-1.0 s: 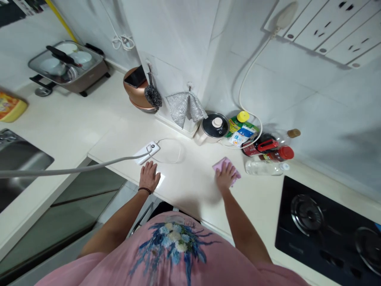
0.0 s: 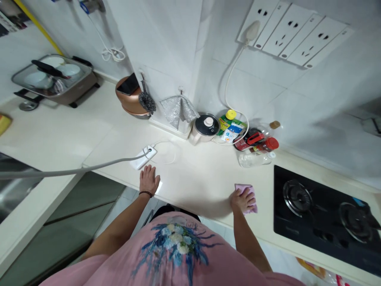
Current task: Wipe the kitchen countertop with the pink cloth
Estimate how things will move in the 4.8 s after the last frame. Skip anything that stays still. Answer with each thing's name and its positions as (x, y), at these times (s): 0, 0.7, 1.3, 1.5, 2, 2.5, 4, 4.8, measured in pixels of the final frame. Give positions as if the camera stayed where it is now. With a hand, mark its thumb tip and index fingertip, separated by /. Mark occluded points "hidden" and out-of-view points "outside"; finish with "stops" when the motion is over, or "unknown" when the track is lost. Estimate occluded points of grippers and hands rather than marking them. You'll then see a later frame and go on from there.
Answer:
pink cloth: (246, 198) (178, 164) (244, 202) (241, 208) (184, 193) (232, 215) (210, 185) (207, 151)
right hand: (241, 190)/(249, 188) (170, 170)/(171, 160) (236, 194)/(243, 188) (235, 201)/(244, 196) (174, 202)/(174, 189) (224, 213)/(232, 205) (203, 189)/(204, 179) (200, 151)/(202, 142)

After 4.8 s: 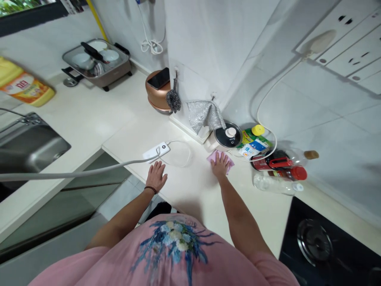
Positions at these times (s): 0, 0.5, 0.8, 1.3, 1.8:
pink cloth: (220, 161) (189, 182) (194, 156) (177, 178) (221, 216)
right hand: (213, 159)/(217, 151) (180, 190)/(180, 178) (186, 161)/(188, 151) (167, 186)/(167, 173) (213, 215)/(219, 206)

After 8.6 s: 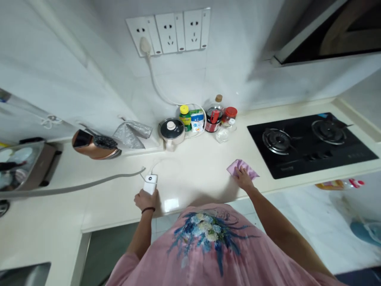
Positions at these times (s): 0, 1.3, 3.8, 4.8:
pink cloth: (242, 170) (258, 173) (258, 133) (279, 172)
white power bank: (149, 186) (171, 184) stops
right hand: (236, 175)/(236, 168) (244, 184)/(238, 176) (239, 146)/(238, 140) (219, 135)/(227, 132)

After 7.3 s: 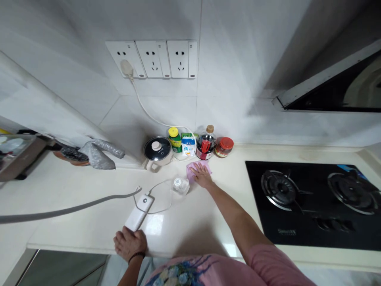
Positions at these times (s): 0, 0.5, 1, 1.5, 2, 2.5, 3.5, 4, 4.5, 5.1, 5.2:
pink cloth: (198, 172) (236, 164) (229, 196) (221, 204) (207, 174) (231, 234) (233, 177) (237, 239) (212, 196) (201, 195) (204, 212)
right hand: (193, 177)/(190, 169) (230, 164)/(234, 159) (223, 199)/(222, 187) (220, 208)/(216, 197) (205, 174)/(206, 165) (227, 236)/(223, 221) (232, 177)/(235, 169) (235, 241)/(235, 224) (215, 195)/(215, 184) (205, 194)/(205, 182) (208, 211)/(206, 198)

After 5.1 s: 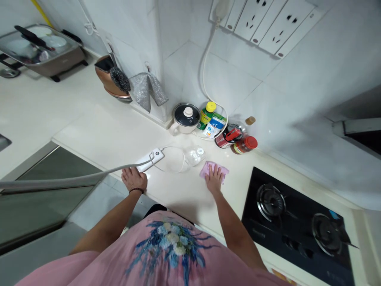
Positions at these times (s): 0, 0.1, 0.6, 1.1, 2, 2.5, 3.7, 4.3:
pink cloth: (214, 172) (210, 184) (210, 203) (216, 156) (220, 206) (241, 172) (227, 186) (226, 167)
right hand: (207, 175)/(210, 166) (203, 189)/(205, 178) (202, 207)/(204, 197) (207, 158)/(211, 150) (213, 209)/(217, 199) (235, 171)/(239, 166) (220, 186)/(226, 179) (219, 167)/(225, 162)

